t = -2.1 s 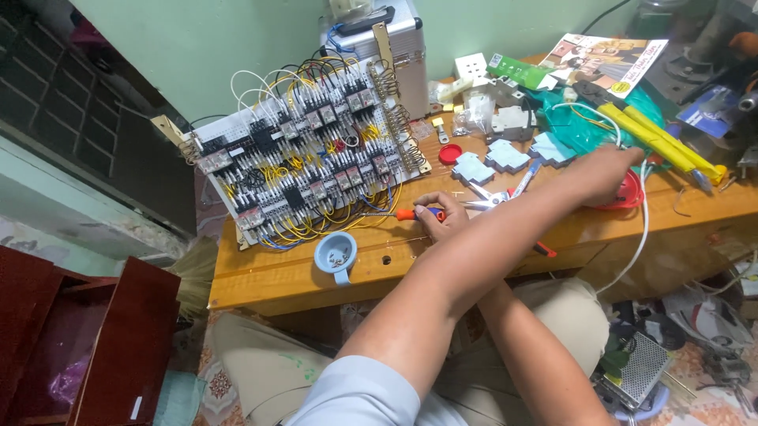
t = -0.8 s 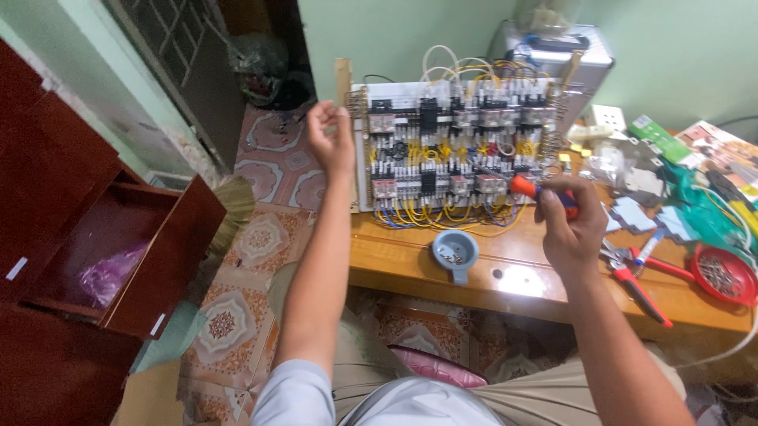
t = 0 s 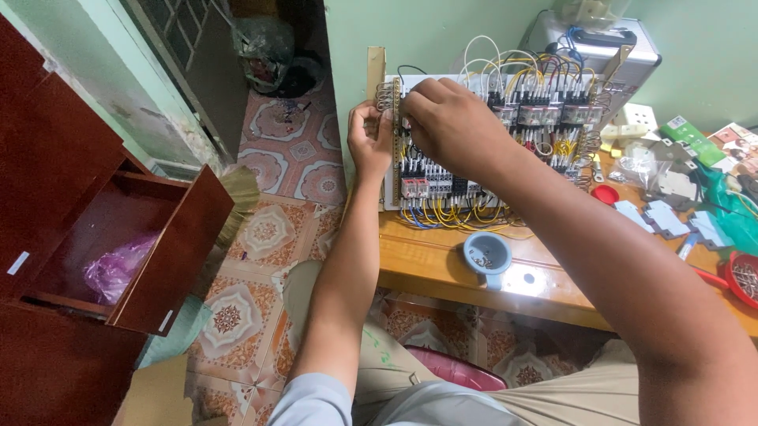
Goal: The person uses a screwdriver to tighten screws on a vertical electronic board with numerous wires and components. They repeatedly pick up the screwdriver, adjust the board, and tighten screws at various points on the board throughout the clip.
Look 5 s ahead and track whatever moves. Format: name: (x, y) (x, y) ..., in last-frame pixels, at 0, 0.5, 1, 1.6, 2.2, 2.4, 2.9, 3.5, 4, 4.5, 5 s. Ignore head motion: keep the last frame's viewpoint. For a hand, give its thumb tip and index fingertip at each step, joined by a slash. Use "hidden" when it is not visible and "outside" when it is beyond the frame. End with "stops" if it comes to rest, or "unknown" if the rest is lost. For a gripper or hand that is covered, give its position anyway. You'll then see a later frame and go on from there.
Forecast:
left hand: (388, 114)/(381, 116) (388, 111)/(380, 115) (390, 115)/(382, 114) (393, 122)/(380, 124) (394, 125)/(378, 125) (394, 122)/(377, 126) (381, 120)/(378, 126) (364, 118)/(369, 135) (372, 115)/(373, 115) (378, 121)/(382, 116) (384, 119)/(392, 117)
right hand: (418, 120)/(412, 115) (404, 120)/(400, 115) (401, 122)/(395, 117) (388, 124)/(382, 118) (383, 115)/(361, 111) (385, 117)/(367, 99) (397, 116)/(391, 105) (400, 122)/(400, 115) (409, 121)/(390, 109) (411, 116)/(391, 112) (409, 118)/(386, 107)

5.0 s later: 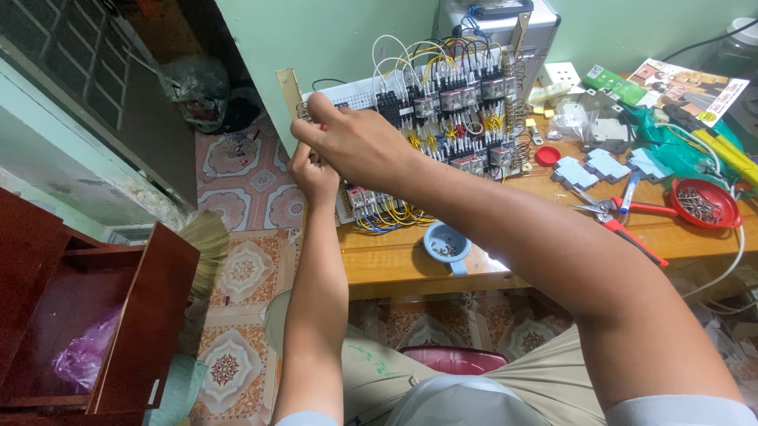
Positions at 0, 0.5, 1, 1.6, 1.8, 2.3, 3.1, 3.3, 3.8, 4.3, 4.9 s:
right hand: (326, 133)/(300, 128) (317, 135)/(293, 123) (324, 140)/(302, 126) (329, 126)/(301, 118) (324, 131)/(302, 125) (313, 137)/(311, 123) (318, 139)/(302, 128) (315, 142)/(305, 128) (318, 136)/(295, 121) (321, 136)/(297, 121) (338, 143)/(317, 144)

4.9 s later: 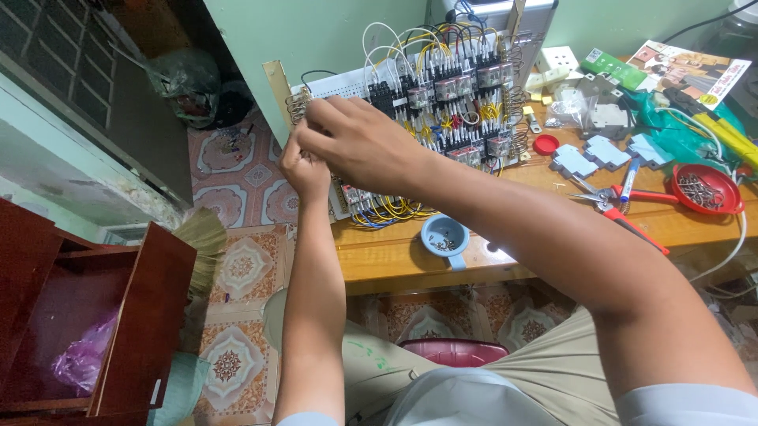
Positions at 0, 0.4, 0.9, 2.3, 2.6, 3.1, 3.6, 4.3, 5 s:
orange and blue screwdriver: hidden (482, 152) (535, 201) (528, 213) (521, 217) (534, 208) (443, 127) (316, 125) hidden
left hand: (316, 126)/(314, 119) (309, 127)/(310, 121) (432, 223)/(438, 219) (696, 190)/(710, 191) (707, 197)/(719, 203) (682, 167)/(707, 133) (280, 115)/(271, 109) (303, 123)/(298, 124) (301, 120)/(299, 123)
right hand: (327, 136)/(305, 138) (497, 149)/(498, 139) (549, 198)/(556, 195) (537, 205)/(540, 203) (533, 209)/(534, 207) (536, 208)/(540, 205) (460, 139)/(464, 121) (325, 123)/(321, 120) (303, 129)/(318, 117)

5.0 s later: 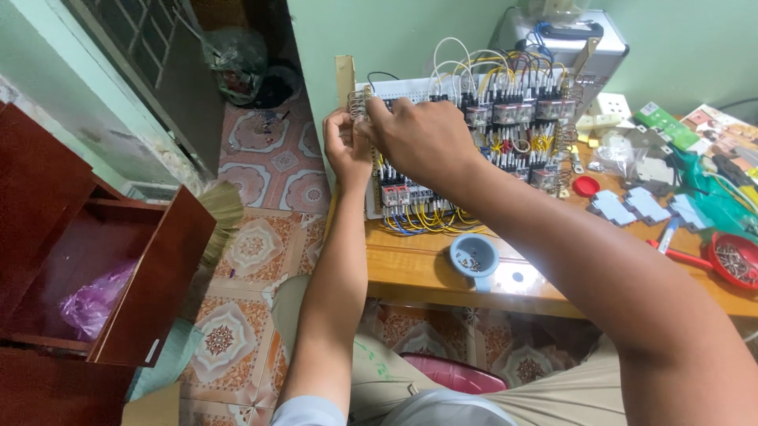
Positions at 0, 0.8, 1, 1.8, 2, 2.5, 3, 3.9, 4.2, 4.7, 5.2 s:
left hand: (358, 117)/(355, 120) (365, 121)/(357, 121) (366, 120)/(357, 120) (366, 122)/(358, 117) (367, 125)/(355, 115) (362, 128)/(347, 126) (341, 128)/(335, 132) (370, 130)/(365, 115) stops
right hand: (370, 126)/(384, 117) (366, 115)/(396, 115) (366, 108)/(398, 112) (363, 126)/(362, 114) (363, 132)/(354, 125) (368, 127)/(355, 114) (363, 125)/(364, 118) (375, 124)/(367, 118) (375, 127)/(359, 114) (381, 132)/(361, 118) (362, 136)/(366, 120)

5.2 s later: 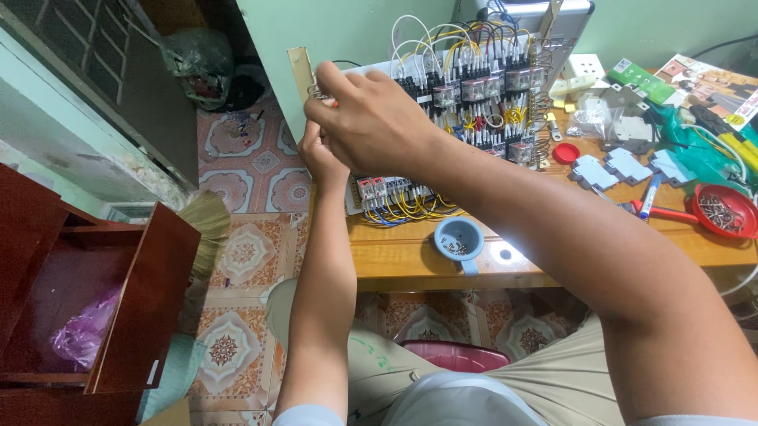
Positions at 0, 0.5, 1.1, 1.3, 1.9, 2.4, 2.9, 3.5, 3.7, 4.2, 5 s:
orange and blue screwdriver: hidden hidden hidden hidden (339, 102) (347, 109) (355, 117) (560, 223) (547, 225) (543, 227) (534, 240)
left hand: (339, 120)/(335, 106) (337, 122)/(331, 103) (334, 122)/(335, 108) (332, 124)/(335, 106) (332, 122)/(334, 106) (339, 121)/(323, 101) (337, 118)/(331, 106) (437, 154)/(440, 145) (478, 238)/(484, 240) (541, 212)/(550, 202) (743, 219)/outside
right hand: (321, 128)/(323, 111) (321, 120)/(333, 110) (338, 119)/(316, 108) (331, 123)/(315, 108) (326, 121)/(331, 110) (324, 118)/(338, 106) (362, 116)/(354, 108) (571, 205)/(574, 201) (559, 207)/(561, 201) (555, 212)/(559, 205) (547, 223)/(548, 223)

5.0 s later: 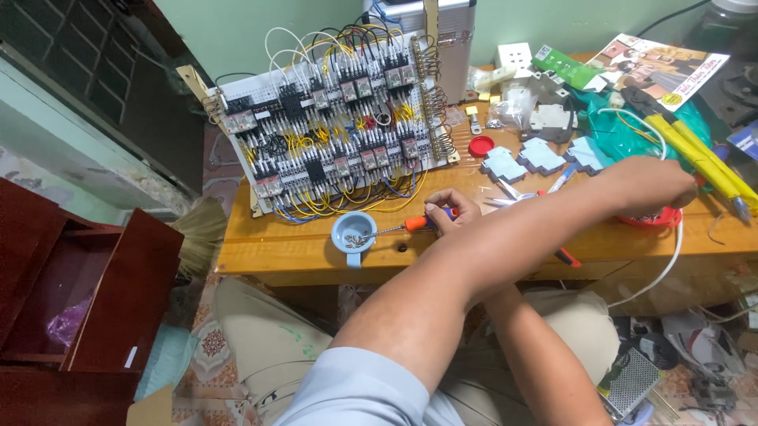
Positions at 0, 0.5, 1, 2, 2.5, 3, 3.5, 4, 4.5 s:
orange and blue screwdriver: (417, 221) (424, 198) (431, 174) (199, 102) hidden hidden hidden hidden hidden
left hand: (648, 196)/(662, 198) (639, 175)/(661, 162) (158, 65)/(158, 55) (229, 105)/(226, 110) (232, 109)/(223, 109) (236, 113)/(227, 116) (224, 111)/(226, 100) (241, 113)/(229, 117) (201, 115)/(204, 131)
right hand: (428, 204)/(430, 205) (432, 200)/(435, 203) (444, 162)/(449, 161) (198, 100)/(194, 98) (180, 115)/(186, 115) (164, 113)/(173, 108) (177, 121)/(157, 109) (181, 118)/(170, 106) (185, 111)/(178, 104)

